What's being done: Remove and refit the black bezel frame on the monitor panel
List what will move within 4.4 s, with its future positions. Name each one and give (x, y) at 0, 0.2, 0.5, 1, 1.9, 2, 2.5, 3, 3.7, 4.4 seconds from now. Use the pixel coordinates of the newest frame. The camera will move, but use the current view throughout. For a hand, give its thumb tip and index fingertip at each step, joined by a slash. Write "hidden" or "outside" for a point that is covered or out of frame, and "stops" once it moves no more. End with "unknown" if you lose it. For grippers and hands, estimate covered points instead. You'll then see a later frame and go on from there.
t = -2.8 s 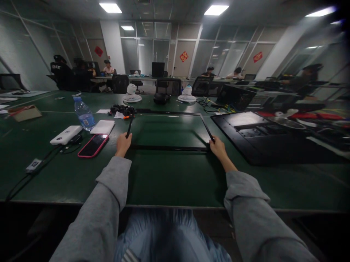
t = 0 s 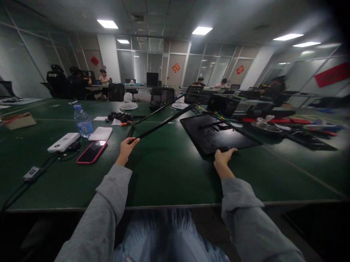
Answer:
black rectangular bezel frame: (160, 116) (158, 113) (162, 114) (169, 134) stops
black monitor back panel: (214, 132) (193, 133) (171, 136) (168, 135) stops
left hand: (140, 137)/(136, 139) (137, 136)/(133, 137) (137, 138)/(133, 137) (145, 146)/(142, 143) (143, 146)/(141, 143) (140, 144)/(137, 139) (130, 140)/(128, 138) (131, 139)/(129, 139) (132, 139)/(129, 139) (129, 138)/(128, 139)
right hand: (217, 151)/(236, 148) (203, 147)/(214, 138) (200, 147)/(199, 138) (206, 137)/(208, 139) (202, 141)/(202, 137) (202, 141)/(203, 137) (202, 140)/(204, 140) (205, 140)/(204, 136) stops

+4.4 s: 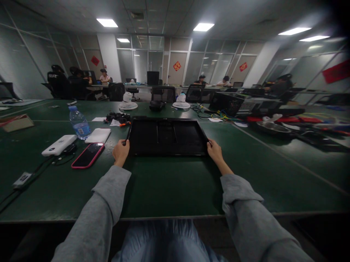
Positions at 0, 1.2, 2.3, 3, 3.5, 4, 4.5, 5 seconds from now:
left hand: (127, 141)/(126, 141) (136, 142)/(133, 139) (136, 144)/(137, 146) (136, 144)/(137, 146) (136, 144)/(137, 145) (136, 144)/(137, 145) (127, 140)/(126, 136) (129, 142)/(127, 139)
right hand: (208, 143)/(206, 139) (208, 143)/(207, 139) (200, 142)/(200, 144) (200, 143)/(199, 145) (200, 143)/(199, 145) (200, 144)/(199, 145) (211, 142)/(211, 137) (206, 144)/(206, 140)

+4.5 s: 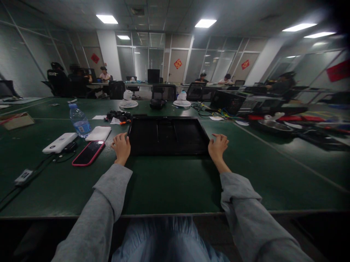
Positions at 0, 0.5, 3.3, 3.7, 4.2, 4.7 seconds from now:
black rectangular bezel frame: (168, 135) (168, 135) (202, 113) (177, 123) (171, 134) (173, 119)
black monitor back panel: (168, 135) (168, 136) (253, 139) stops
right hand: (211, 141)/(212, 135) (207, 142)/(207, 138) (228, 133)/(239, 125) (218, 136)/(226, 129) (210, 142)/(212, 137) (215, 135)/(218, 132)

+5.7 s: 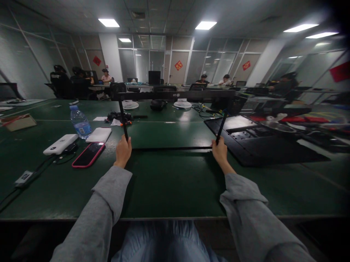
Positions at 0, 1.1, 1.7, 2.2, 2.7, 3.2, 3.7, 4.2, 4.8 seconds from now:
black rectangular bezel frame: (173, 122) (169, 141) (170, 141) (167, 122) (158, 106) (164, 113) (171, 134) stops
black monitor back panel: (254, 140) (254, 140) (257, 139) (227, 137) (202, 135) (172, 137) stops
left hand: (130, 138)/(127, 136) (137, 146)/(136, 142) (145, 154)/(142, 152) (142, 145)/(139, 145) (132, 138)/(130, 139) (135, 140)/(132, 139) (145, 148)/(142, 146) (145, 151)/(143, 149) (134, 142)/(134, 138)
right hand: (213, 140)/(215, 136) (210, 148)/(210, 145) (248, 151)/(269, 147) unknown

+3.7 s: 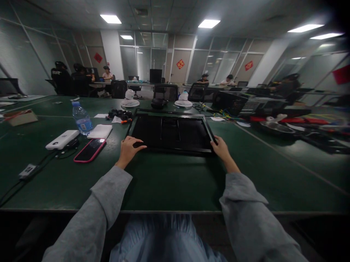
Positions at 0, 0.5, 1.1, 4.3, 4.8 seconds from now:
black rectangular bezel frame: (171, 132) (171, 132) (172, 133) hidden (252, 138)
black monitor back panel: (171, 134) (171, 134) (172, 134) hidden (252, 140)
left hand: (146, 145)/(143, 142) (146, 148)/(143, 146) (135, 139)/(135, 135) (122, 138)/(119, 132) (122, 142)/(125, 132)

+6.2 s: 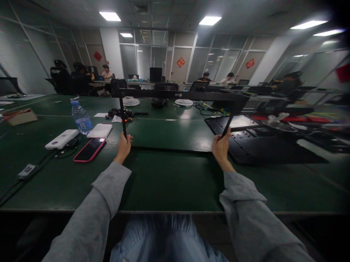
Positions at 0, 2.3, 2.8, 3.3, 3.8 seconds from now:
black rectangular bezel frame: (176, 122) (168, 137) (168, 123) (159, 110) (172, 123)
black monitor back panel: (256, 140) (255, 138) (221, 136) (194, 135) (172, 133)
left hand: (129, 135)/(128, 131) (148, 149)/(142, 149) (143, 141)/(140, 141) (138, 135)/(135, 137) (145, 142)/(140, 141)

